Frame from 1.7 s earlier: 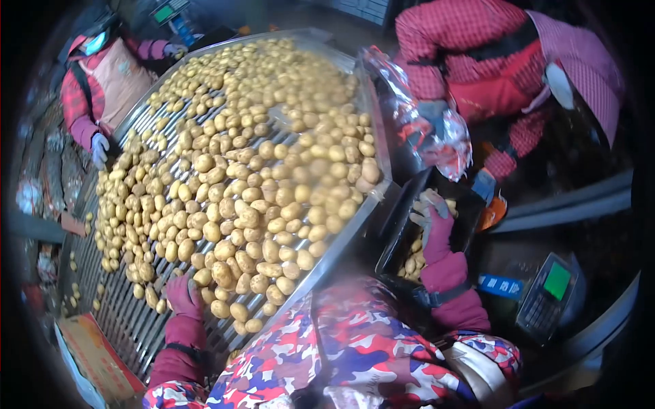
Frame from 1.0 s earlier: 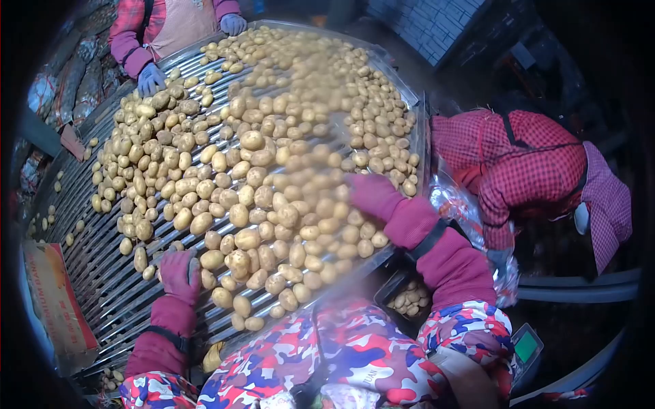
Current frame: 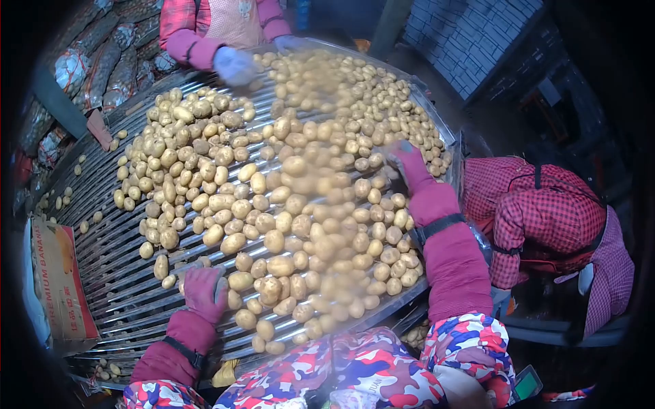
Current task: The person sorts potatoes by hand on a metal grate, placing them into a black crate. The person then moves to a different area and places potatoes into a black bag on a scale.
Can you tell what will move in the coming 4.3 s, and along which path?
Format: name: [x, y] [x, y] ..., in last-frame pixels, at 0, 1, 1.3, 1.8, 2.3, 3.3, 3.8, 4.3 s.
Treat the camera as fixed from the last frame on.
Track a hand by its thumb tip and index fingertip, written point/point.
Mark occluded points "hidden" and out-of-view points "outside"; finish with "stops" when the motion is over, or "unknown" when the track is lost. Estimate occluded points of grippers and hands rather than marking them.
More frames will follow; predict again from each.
handful of yellow potatoes: [381, 164] [348, 172] [339, 174] [428, 258] [480, 312] hidden hidden hidden
yellow potato: hidden hidden hidden hidden hidden [458, 314] [429, 315] [378, 312]
left hand: [225, 289]/[221, 271] [225, 288]/[220, 274] [226, 287]/[221, 276] [226, 284]/[224, 272] [224, 281]/[222, 268] [267, 276]/[263, 255] [395, 319]/[403, 292] [395, 314]/[392, 305]
right hand: [387, 153]/[385, 151] [310, 152]/[304, 142] [341, 186]/[339, 169] [434, 261]/[429, 239] [486, 314]/[493, 299] [464, 315]/[458, 307] [405, 296]/[393, 275] [382, 316]/[388, 287]

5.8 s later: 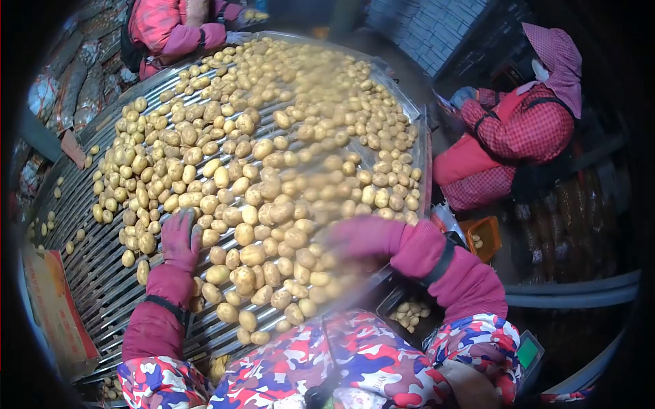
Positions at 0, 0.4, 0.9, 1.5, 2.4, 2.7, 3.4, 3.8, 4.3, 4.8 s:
handful of yellow potatoes: hidden hidden hidden [276, 138] [248, 172] [321, 196] [343, 215] hidden hidden hidden
right hand: [336, 251]/[322, 232] [309, 125]/[306, 116] [253, 157]/[258, 143] [290, 122]/[272, 133] [255, 178]/[256, 170] [321, 186]/[308, 174] [347, 219]/[345, 204] [309, 220]/[299, 199] [255, 210]/[244, 204] [249, 194]/[244, 185]

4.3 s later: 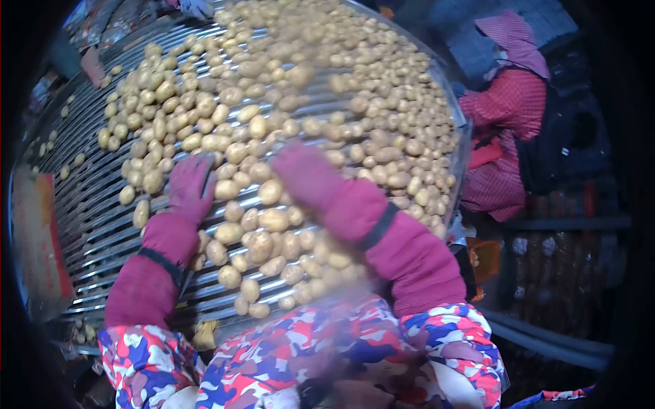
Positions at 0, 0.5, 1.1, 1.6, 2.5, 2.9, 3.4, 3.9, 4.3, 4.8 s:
handful of yellow potatoes: hidden hidden hidden [354, 249] [343, 264] [345, 266] [431, 286] hidden hidden hidden
left hand: [209, 179]/[206, 157] [208, 178]/[206, 155] [208, 177]/[206, 156] [215, 179]/[215, 157] [271, 138]/[275, 125] [305, 172]/[303, 161] [246, 226]/[248, 200] [200, 213]/[200, 185] stops
right hand: [291, 172]/[279, 162] [286, 152]/[282, 142] [287, 160]/[285, 151] [346, 244]/[333, 232] [341, 247]/[331, 236] [341, 252]/[331, 237] [435, 285]/[423, 270] [402, 222]/[405, 210] [321, 200]/[318, 174] [277, 212]/[267, 192]

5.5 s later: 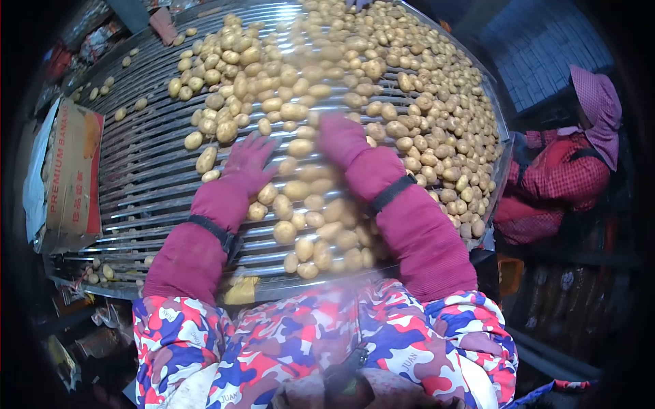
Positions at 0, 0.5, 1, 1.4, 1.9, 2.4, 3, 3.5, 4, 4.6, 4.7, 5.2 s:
pair of yellow potatoes: hidden hidden hidden hidden [358, 166] [355, 175] [319, 143] hidden hidden hidden [355, 188] [428, 291]
left hand: [274, 168]/[275, 141] [281, 167]/[278, 139] [281, 168]/[281, 142] [284, 168]/[284, 142] [283, 168]/[283, 141] [283, 167]/[282, 140] [284, 166]/[284, 138] [285, 165]/[283, 141] [281, 169]/[285, 142] [312, 159]/[308, 148] [313, 156]/[309, 146] [310, 156]/[301, 141]
right hand: [319, 134]/[325, 123] [287, 161]/[293, 146] [361, 187]/[376, 163] [440, 236]/[452, 221] [362, 155]/[367, 153] [359, 179]/[363, 164] [331, 154]/[334, 143] [326, 163]/[325, 153] [328, 166]/[328, 152] [338, 174]/[342, 160] [349, 187]/[353, 168] [441, 291]/[437, 275]

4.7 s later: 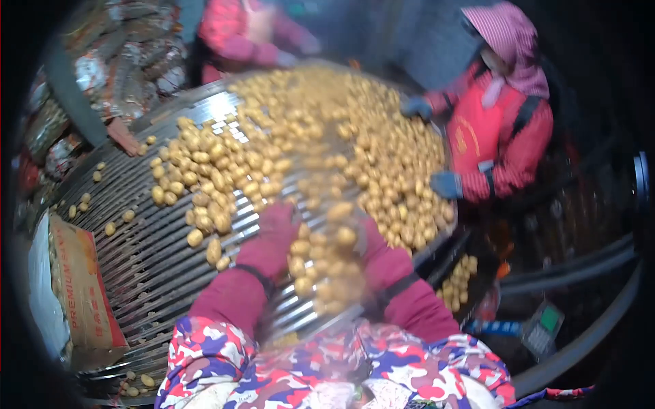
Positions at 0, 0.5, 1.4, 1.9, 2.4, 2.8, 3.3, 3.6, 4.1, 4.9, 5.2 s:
pair of yellow potatoes: [343, 223] [434, 267] hidden hidden hidden hidden hidden hidden hidden hidden hidden
oval yellow potato: hidden hidden hidden [364, 264] [362, 251] [402, 253] [420, 243] [410, 241] [406, 238] [405, 250] [400, 250]
left hand: [299, 216]/[293, 210] [296, 217]/[285, 209] [358, 266]/[365, 242] [349, 253]/[356, 235] [363, 248]/[356, 235] [404, 248]/[398, 237] [421, 234]/[411, 230] [414, 249]/[404, 232] [404, 232]/[400, 226] [413, 243]/[413, 248] [393, 241]/[390, 236]
right hand: [339, 223]/[335, 209] [442, 260]/[434, 253] [374, 273]/[354, 271] [379, 262]/[365, 257] [363, 256]/[359, 246] [414, 253]/[402, 245] [429, 250]/[424, 234] [419, 253]/[413, 233] [416, 245]/[407, 231] [399, 263]/[398, 239] [403, 256]/[406, 234]

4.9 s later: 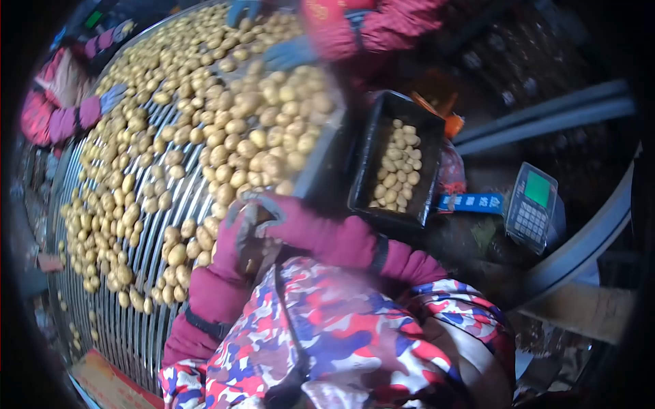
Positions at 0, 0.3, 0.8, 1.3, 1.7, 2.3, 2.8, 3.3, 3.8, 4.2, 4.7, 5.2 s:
oval yellow potato: [256, 215] [257, 211] [252, 203] [258, 205] [272, 204] [396, 238] [469, 102] hidden hidden hidden hidden hidden
left hand: [252, 209]/[266, 205] [241, 206]/[243, 193] [232, 212]/[236, 187] [253, 213]/[251, 192] [252, 210]/[256, 199] [265, 220]/[263, 199] [266, 221]/[262, 200] [269, 220]/[264, 199] [266, 220]/[262, 202] [265, 224]/[262, 200] [260, 242]/[252, 214] [183, 311]/[149, 302]
right hand: [260, 232]/[246, 199] [258, 222]/[251, 188] [269, 211]/[251, 187] [270, 219]/[252, 191] [271, 222]/[265, 186] [395, 223]/[382, 232] [476, 115]/[471, 111] [377, 189]/[381, 179] [396, 143]/[405, 132] [382, 166]/[388, 150] [361, 168]/[359, 154] [271, 193]/[257, 167]

